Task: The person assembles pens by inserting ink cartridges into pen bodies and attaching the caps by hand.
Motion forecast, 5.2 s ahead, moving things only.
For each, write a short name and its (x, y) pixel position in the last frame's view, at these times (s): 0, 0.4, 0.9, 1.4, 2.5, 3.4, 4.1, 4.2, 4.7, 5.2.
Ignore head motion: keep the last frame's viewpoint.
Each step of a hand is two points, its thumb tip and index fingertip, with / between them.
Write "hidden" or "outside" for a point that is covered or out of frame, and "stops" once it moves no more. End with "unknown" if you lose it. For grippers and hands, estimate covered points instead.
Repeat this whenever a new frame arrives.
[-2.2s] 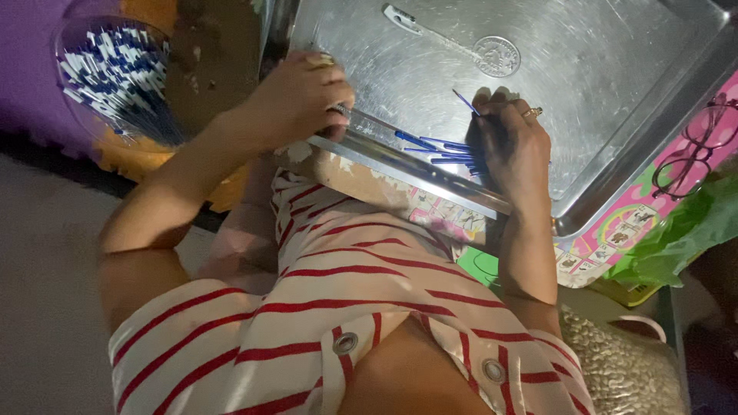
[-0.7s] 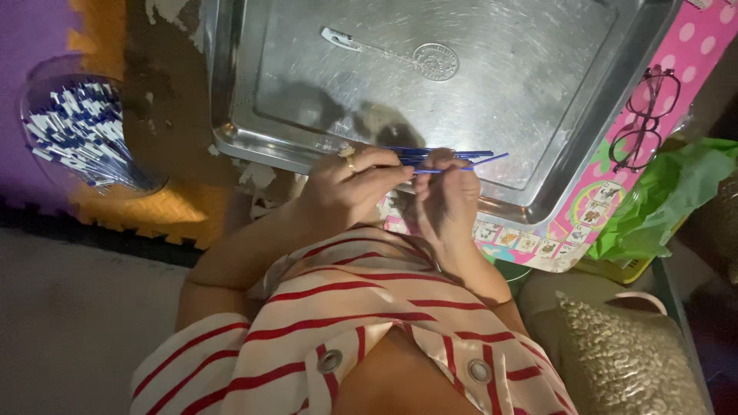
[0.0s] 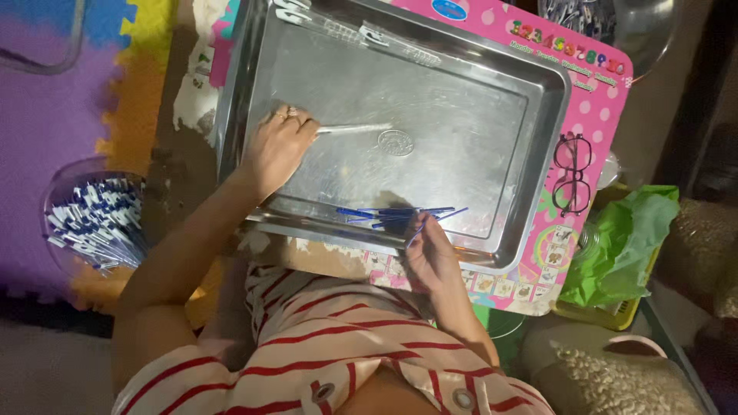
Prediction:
clear pen body with white clip: (344, 128) (319, 156) (380, 231) (386, 235) hidden (325, 247) (369, 229) (375, 234) (386, 264) (392, 268)
thin blue ink cartridge: (416, 229) (421, 228) (455, 220) (453, 223) hidden hidden hidden hidden hidden hidden
blue pen plunger cap: hidden hidden hidden hidden hidden (408, 221) (414, 251) (424, 252) (440, 247) (442, 244)
left hand: (319, 134)/(316, 130) (332, 161)/(332, 148) (388, 238)/(412, 218) (390, 239)/(413, 225) (333, 290)/(339, 278) (329, 250)/(326, 238) (394, 240)/(396, 234) (394, 246)/(400, 242) (391, 273)/(404, 288) (397, 275)/(417, 288)
right hand: (428, 221)/(421, 214) (436, 216)/(426, 211) (487, 213)/(478, 206) (472, 221)/(477, 210) (354, 309)/(341, 275) (403, 212)/(401, 211) (428, 264)/(431, 259) (443, 257)/(444, 252) (468, 240)/(467, 235) (461, 233)/(468, 230)

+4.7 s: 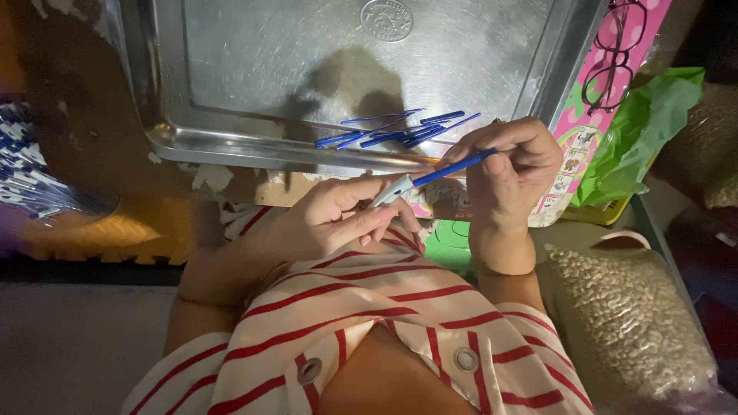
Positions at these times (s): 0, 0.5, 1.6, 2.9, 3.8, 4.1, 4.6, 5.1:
clear pen body with white clip: (384, 198) (392, 202) (404, 201) (414, 194) (396, 135) (438, 83) (458, 84) (461, 97)
blue pen plunger cap: (454, 167) (460, 165) (446, 164) (458, 152) (415, 100) (494, 13) (483, 5) (480, 36)
left hand: (392, 210)/(409, 226) (400, 212)/(425, 224) (405, 220)/(445, 204) (416, 215)/(461, 193) (403, 159)/(418, 140) (382, 137)/(392, 109) (364, 136)/(382, 127) (367, 135)/(387, 123)
right hand: (496, 157)/(490, 147) (490, 148)/(496, 142) (456, 163)/(460, 149) (473, 152)/(467, 137) (383, 151)/(422, 88) (444, 73)/(498, 3) (465, 57)/outside (494, 51)/(479, 27)

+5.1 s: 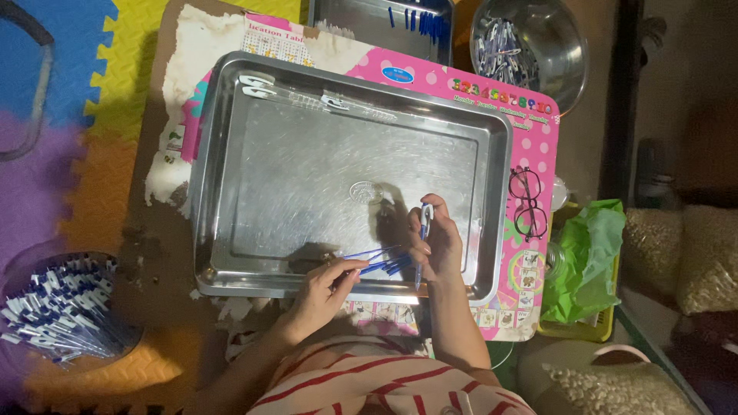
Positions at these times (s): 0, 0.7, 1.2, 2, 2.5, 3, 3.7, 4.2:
clear pen body with white clip: (422, 242) (412, 237) (409, 241) outside hidden hidden hidden hidden
blue pen plunger cap: (427, 205) (417, 194) (420, 201) hidden hidden hidden hidden hidden
left hand: (357, 272)/(371, 263) (359, 272)/(371, 263) (387, 272)/(387, 259) (14, 350)/(9, 353) (25, 362)/(38, 367) (121, 309)/(106, 301) (75, 322)/(83, 319) (97, 250)/(95, 245)
right hand: (437, 213)/(426, 200) (409, 226)/(418, 190) (407, 234)/(417, 197) (420, 228)/(426, 195) (408, 227)/(412, 201) (406, 228)/(407, 205) (448, 227)/(451, 210) (368, 256)/(362, 247)

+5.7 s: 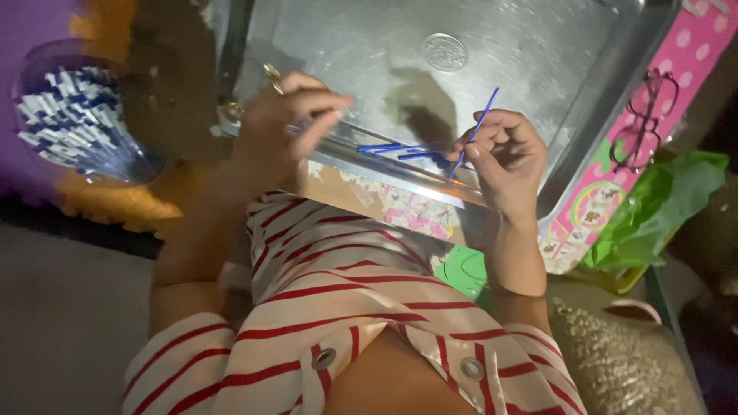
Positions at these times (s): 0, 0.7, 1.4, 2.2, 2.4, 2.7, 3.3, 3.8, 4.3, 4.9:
clear pen body with white clip: hidden hidden hidden hidden hidden outside (417, 148) (413, 153) (419, 154) (413, 156)
thin blue ink cartridge: (474, 133) (504, 162) (468, 175) (475, 152) (474, 148) (473, 151) (498, 148) (490, 146) (486, 135) hidden
left hand: (336, 109)/(344, 101) (425, 175)/(433, 162) (424, 164)/(432, 160) unknown
right hand: (466, 145)/(479, 119) (498, 166)/(509, 159) (448, 176)/(455, 174) (481, 148)/(476, 139) (482, 144)/(477, 136) (481, 146)/(475, 137) (517, 148)/(510, 138) (504, 146)/(497, 137) (478, 136)/(536, 112) (433, 161)/(427, 136)

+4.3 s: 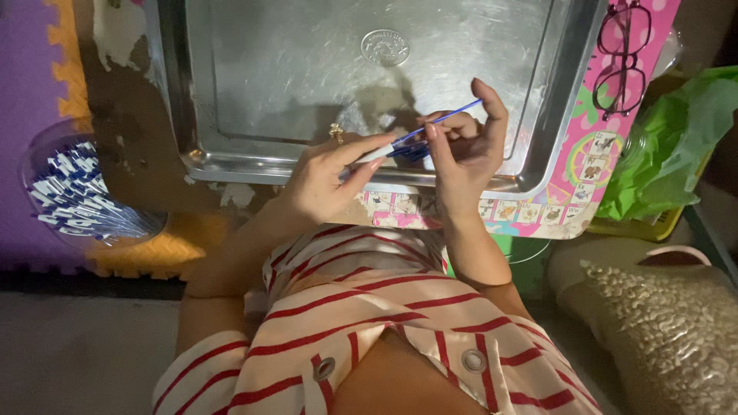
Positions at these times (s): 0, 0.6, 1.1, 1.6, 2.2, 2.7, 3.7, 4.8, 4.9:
clear pen body with white clip: (367, 159) (367, 161) (257, 204) (239, 182) (338, 158) (348, 168) (366, 93) (395, 112) (396, 110)
blue pen plunger cap: hidden hidden hidden (357, 157) (374, 164) (406, 161) (424, 54) (429, 80) (438, 70)
left hand: (376, 163)/(395, 139) (374, 170)/(378, 147) (301, 220)/(299, 201) (243, 189)/(229, 162) (373, 165)/(373, 149) (377, 181)/(383, 164) (372, 100)/(404, 92) (397, 129)/(423, 113) (400, 132)/(432, 110)
right hand: (429, 124)/(481, 86) (389, 161)/(377, 137) (406, 166)/(400, 152) (359, 150)/(358, 154) (382, 184)/(380, 165) (437, 161)/(434, 149) (431, 48)/(432, 34) (424, 81)/(426, 71) (429, 75)/(436, 57)

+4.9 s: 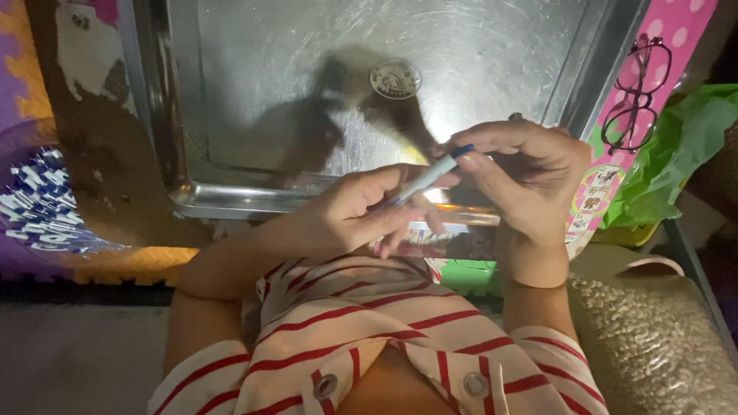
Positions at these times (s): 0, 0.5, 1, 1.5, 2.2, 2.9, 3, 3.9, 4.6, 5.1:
clear pen body with white clip: (413, 188) (408, 192) (409, 197) (415, 210) (412, 215) (404, 210) (403, 204) (391, 212) (385, 187) (334, 175)
blue pen plunger cap: (461, 151) (445, 156) (451, 158) (460, 171) (456, 168) (439, 170) (431, 170) (422, 173) (401, 153) (335, 128)
left hand: (417, 214)/(451, 187) (410, 217)/(441, 217) (415, 221)/(443, 226) (421, 232)/(452, 233) (422, 233)/(452, 229) (404, 233)/(441, 219) (384, 225)/(433, 204) (379, 203)/(405, 235) (376, 189)/(391, 220) (313, 181)/(360, 174)
right hand: (451, 156)/(460, 136) (448, 162)/(453, 147) (457, 158)/(460, 146) (466, 166)/(462, 155) (457, 171)/(464, 161) (457, 193)/(459, 145) (459, 189)/(463, 134) (436, 194)/(434, 161) (413, 179)/(412, 132) (434, 173)/(439, 119)

